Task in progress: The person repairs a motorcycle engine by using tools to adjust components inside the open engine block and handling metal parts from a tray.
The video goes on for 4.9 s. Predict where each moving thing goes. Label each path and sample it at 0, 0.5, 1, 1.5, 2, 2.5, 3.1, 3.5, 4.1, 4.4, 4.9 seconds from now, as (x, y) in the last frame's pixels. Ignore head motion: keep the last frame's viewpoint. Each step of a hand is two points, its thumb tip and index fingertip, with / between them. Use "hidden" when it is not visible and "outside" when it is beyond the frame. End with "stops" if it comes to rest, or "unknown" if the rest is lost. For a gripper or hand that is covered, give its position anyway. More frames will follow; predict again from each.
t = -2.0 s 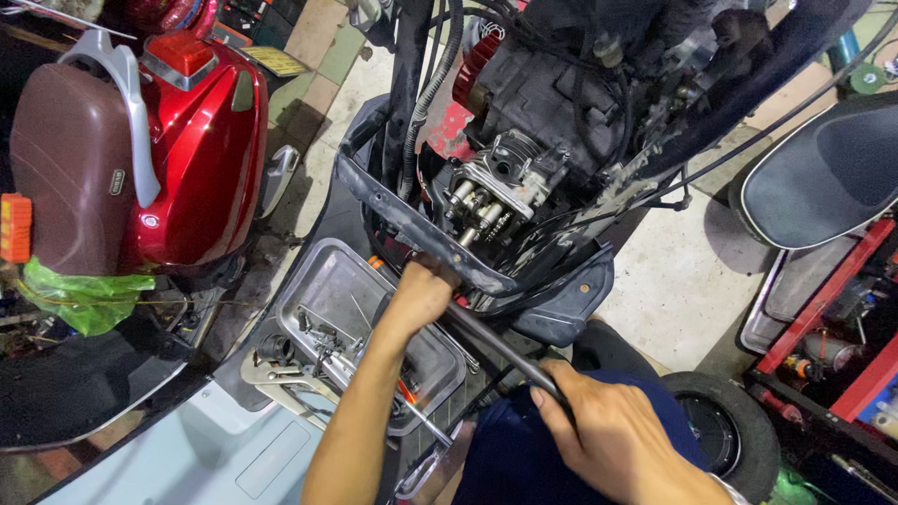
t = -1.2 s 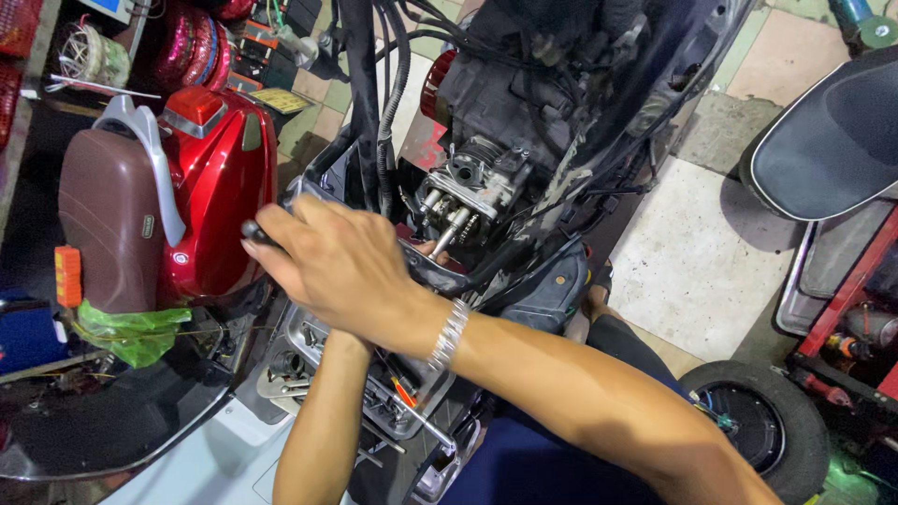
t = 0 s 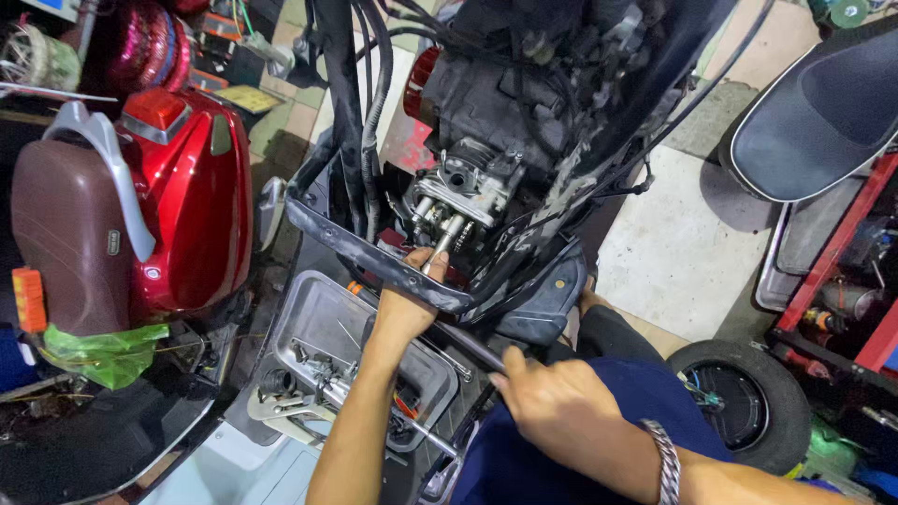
long black L-shaped wrench handle: (477, 351) (447, 363) (329, 304) (249, 266) (195, 229) (447, 344) (422, 388) (438, 365) (460, 349) (455, 338) (446, 335)
silver socket with extension: (442, 245) (408, 260) (399, 251) (399, 247) (392, 262) (395, 261) (401, 257) (401, 255) (410, 246) (419, 240) hidden
left hand: (449, 255)/(435, 256) (413, 270)/(410, 266) (396, 259)/(381, 263) (394, 254)/(392, 263) (393, 254)/(396, 269) (403, 257)/(394, 271) (403, 263)/(406, 262) (402, 255)/(404, 260) (399, 258)/(404, 259) (415, 259)/(398, 252) (418, 247)/(416, 244)
right hand: (494, 388)/(520, 380) (466, 399)/(470, 370) (316, 313)/(335, 297) (253, 285)/(276, 262) (226, 236)/(230, 234) (481, 381)/(483, 358) (463, 410)/(473, 393) (477, 389)/(490, 378) (493, 375)/(509, 374) (485, 369)/(505, 373) (475, 363)/(493, 363)

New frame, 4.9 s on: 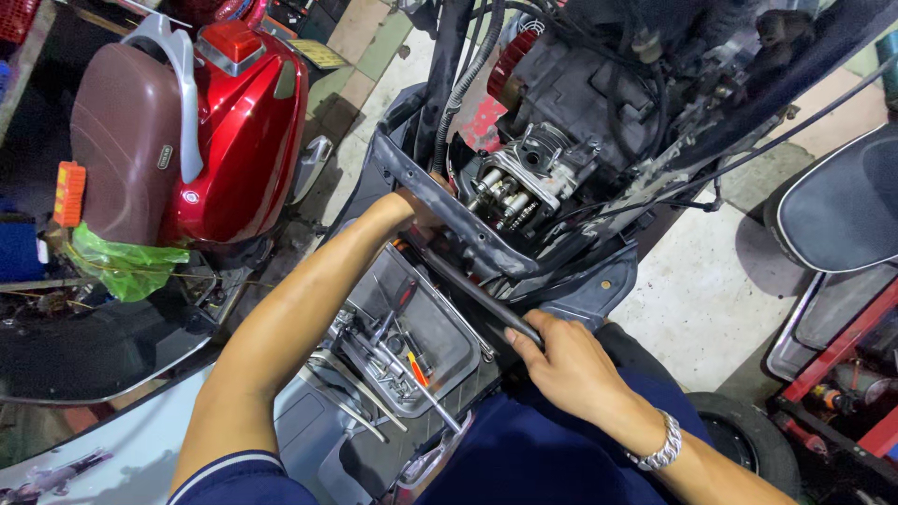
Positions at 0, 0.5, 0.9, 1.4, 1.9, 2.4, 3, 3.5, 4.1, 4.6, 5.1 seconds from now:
long black L-shaped wrench handle: (484, 300) (458, 288) (426, 264) (389, 237) (382, 210) (395, 249) (375, 193) (395, 230) (483, 323) (481, 304) (380, 152)
silver socket with extension: hidden hidden hidden (445, 256) (440, 245) (446, 238) (451, 235) (452, 236) (466, 217) (470, 214) hidden
left hand: (457, 222)/(455, 219) (457, 229)/(461, 223) (455, 233)/(459, 226) (454, 223)/(455, 218) (422, 243)/(439, 238) (443, 254)/(443, 226) (455, 248)/(446, 228) (456, 254)/(451, 235) (453, 251)/(463, 240) (452, 234)/(450, 230) (446, 234)/(446, 232)
right hand: (508, 331)/(522, 338) (496, 317)/(501, 300) (368, 227)/(372, 219) (357, 192)/(348, 183) (365, 171)/(358, 159) (406, 217)/(402, 202) (349, 156)/(333, 143) (374, 196)/(388, 189) (519, 373)/(542, 369) (544, 373)/(525, 320) (369, 164)/(395, 160)

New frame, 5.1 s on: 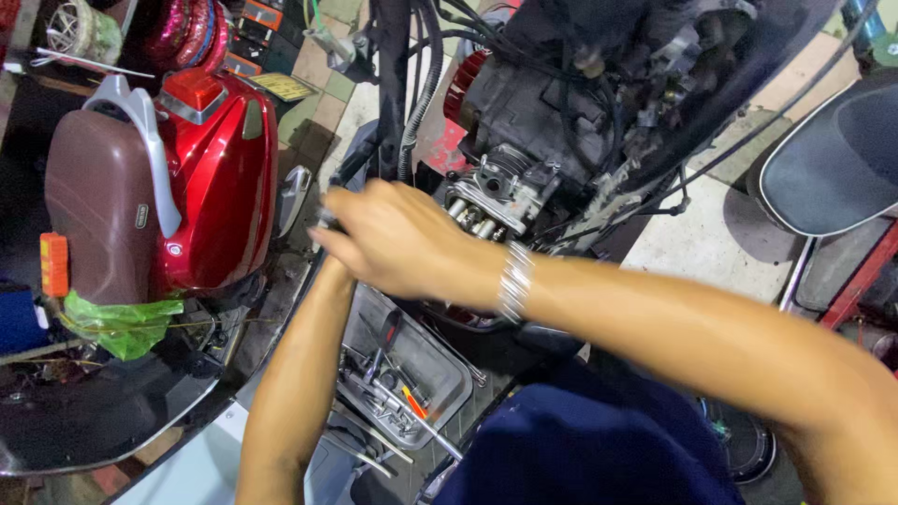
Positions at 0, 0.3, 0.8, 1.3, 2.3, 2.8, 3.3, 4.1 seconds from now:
long black L-shaped wrench handle: (328, 220) (286, 195) (268, 206) (329, 263) (455, 339) (476, 349) (424, 314) (342, 260)
left hand: (425, 261)/(425, 258) (425, 245)/(423, 244) (422, 231)/(420, 234) (424, 262)/(425, 269) (440, 248)/(434, 250) (440, 247)/(429, 237) unknown
right hand: (318, 236)/(347, 223) (280, 217)/(310, 203) (266, 233)/(283, 212) (293, 279)/(330, 287) (474, 368)/(493, 368) (495, 374)/(495, 344) (386, 370)/(398, 344) (262, 212)/(263, 200)

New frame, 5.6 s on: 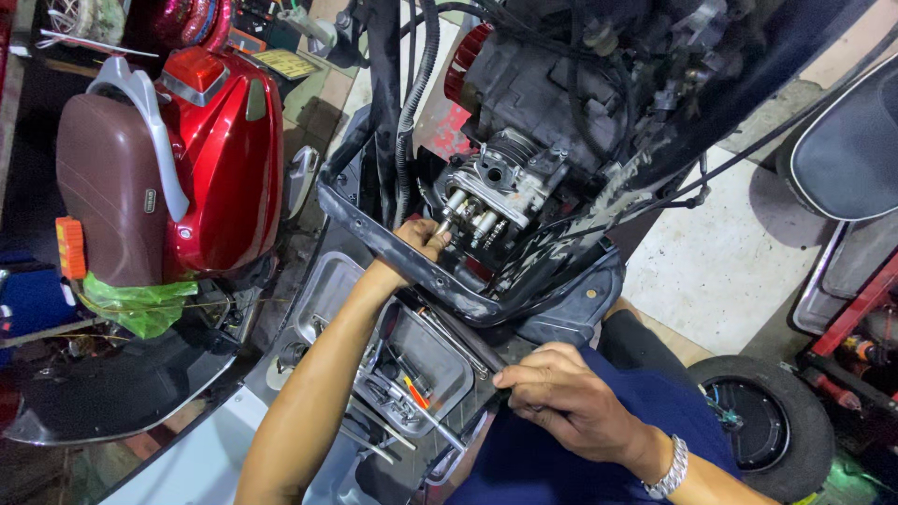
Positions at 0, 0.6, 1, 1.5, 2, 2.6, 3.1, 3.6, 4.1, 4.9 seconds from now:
long black L-shaped wrench handle: (466, 339) (354, 241) (337, 239) (338, 244) (323, 230) (353, 260) (361, 245) (426, 335) (456, 343) (332, 236)
silver socket with extension: (441, 230) (434, 243) (429, 252) hidden hidden hidden hidden (446, 222) stops
left hand: (446, 235)/(435, 244) (427, 209)/(435, 217) (426, 202)/(435, 210) (398, 179)/(408, 178) (394, 170)/(400, 164) (401, 188)/(404, 175) (405, 215)/(424, 204) (451, 224)/(457, 237) (449, 231)/(446, 245) (428, 235)/(435, 248)
right hand: (515, 417)/(513, 403) (327, 262)/(332, 245) (233, 205)/(249, 189) (242, 191)/(258, 186) (249, 190)/(279, 187) (272, 243)/(284, 225) (311, 269)/(355, 290) (387, 344)/(403, 348) (475, 405)/(495, 419) (285, 223)/(325, 261)

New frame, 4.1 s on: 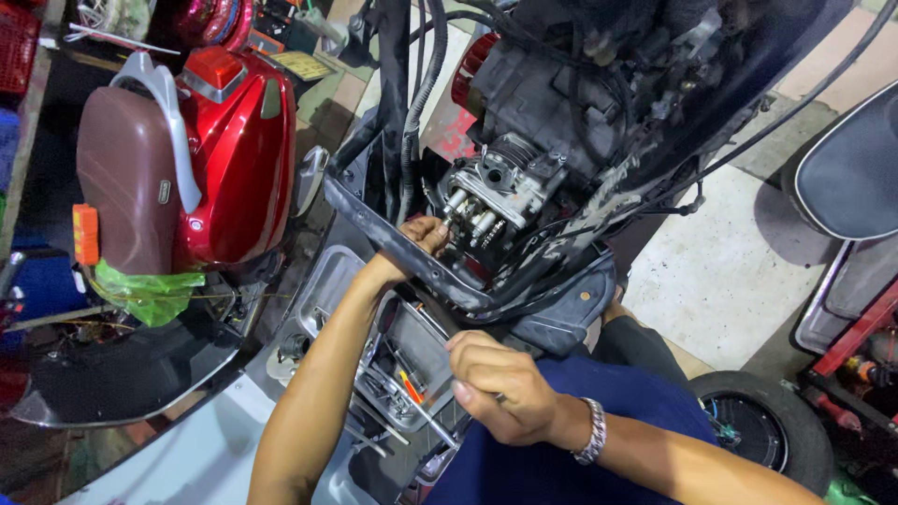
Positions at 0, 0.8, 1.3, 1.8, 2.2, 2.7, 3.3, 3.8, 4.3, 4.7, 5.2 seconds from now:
long black L-shaped wrench handle: (443, 325) (330, 219) (361, 259) (394, 302) (447, 317) (407, 289) (393, 290) (382, 291) (434, 338) (306, 222) (337, 219)
left hand: (448, 228)/(445, 243) (428, 231)/(434, 245) (402, 201)/(421, 203) (447, 227)/(454, 240) (449, 224)/(453, 239) (438, 233)/(442, 250) (400, 185)/(417, 190) (443, 221)/(450, 235) (444, 228)/(449, 244) (372, 210)/(381, 212) (429, 217)/(434, 205)
right hand: (458, 385)/(477, 399) (287, 203)/(324, 243) (258, 220)/(309, 244) (353, 305)/(374, 318) (456, 389)/(503, 393) (362, 356)/(401, 365) (239, 178)/(281, 212) (341, 297)/(375, 307) (395, 360)/(449, 352) (244, 185)/(308, 209) (183, 142)/(222, 182)

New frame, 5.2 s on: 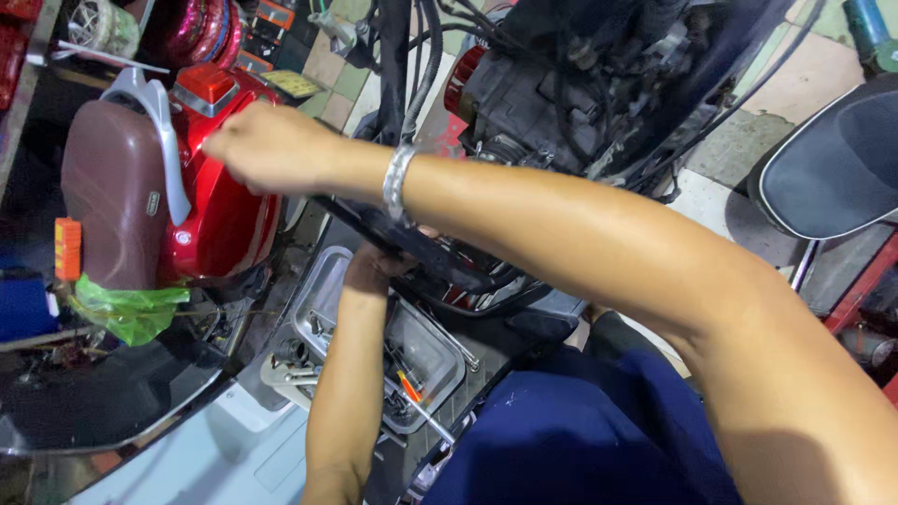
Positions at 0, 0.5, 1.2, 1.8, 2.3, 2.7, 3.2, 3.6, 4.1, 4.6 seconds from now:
long black L-shaped wrench handle: (344, 213) (479, 322) (470, 356) (531, 338) (518, 337) (490, 318) (461, 315) (405, 313) (468, 328) (414, 245)
silver socket with extension: (437, 224) (435, 222) (441, 210) (437, 215) (453, 200) (459, 198) (451, 205) (432, 236) (459, 211) hidden
left hand: (424, 221)/(428, 210) (439, 212)/(454, 226) (439, 217)/(444, 220) (435, 208)/(433, 214) (449, 205)/(441, 229) (456, 199)/(453, 224) (452, 227)/(456, 235) (441, 217)/(444, 223) (452, 226)/(451, 220) (443, 208)/(449, 217)
right hand: (197, 136)/(234, 175) (503, 354)/(525, 347) (513, 390)/(529, 391) (578, 385)/(598, 387) (564, 381)/(583, 381) (522, 354)/(549, 362) (481, 347)/(507, 348) (429, 330)/(452, 330) (483, 365)/(503, 359) (400, 259)/(423, 247)

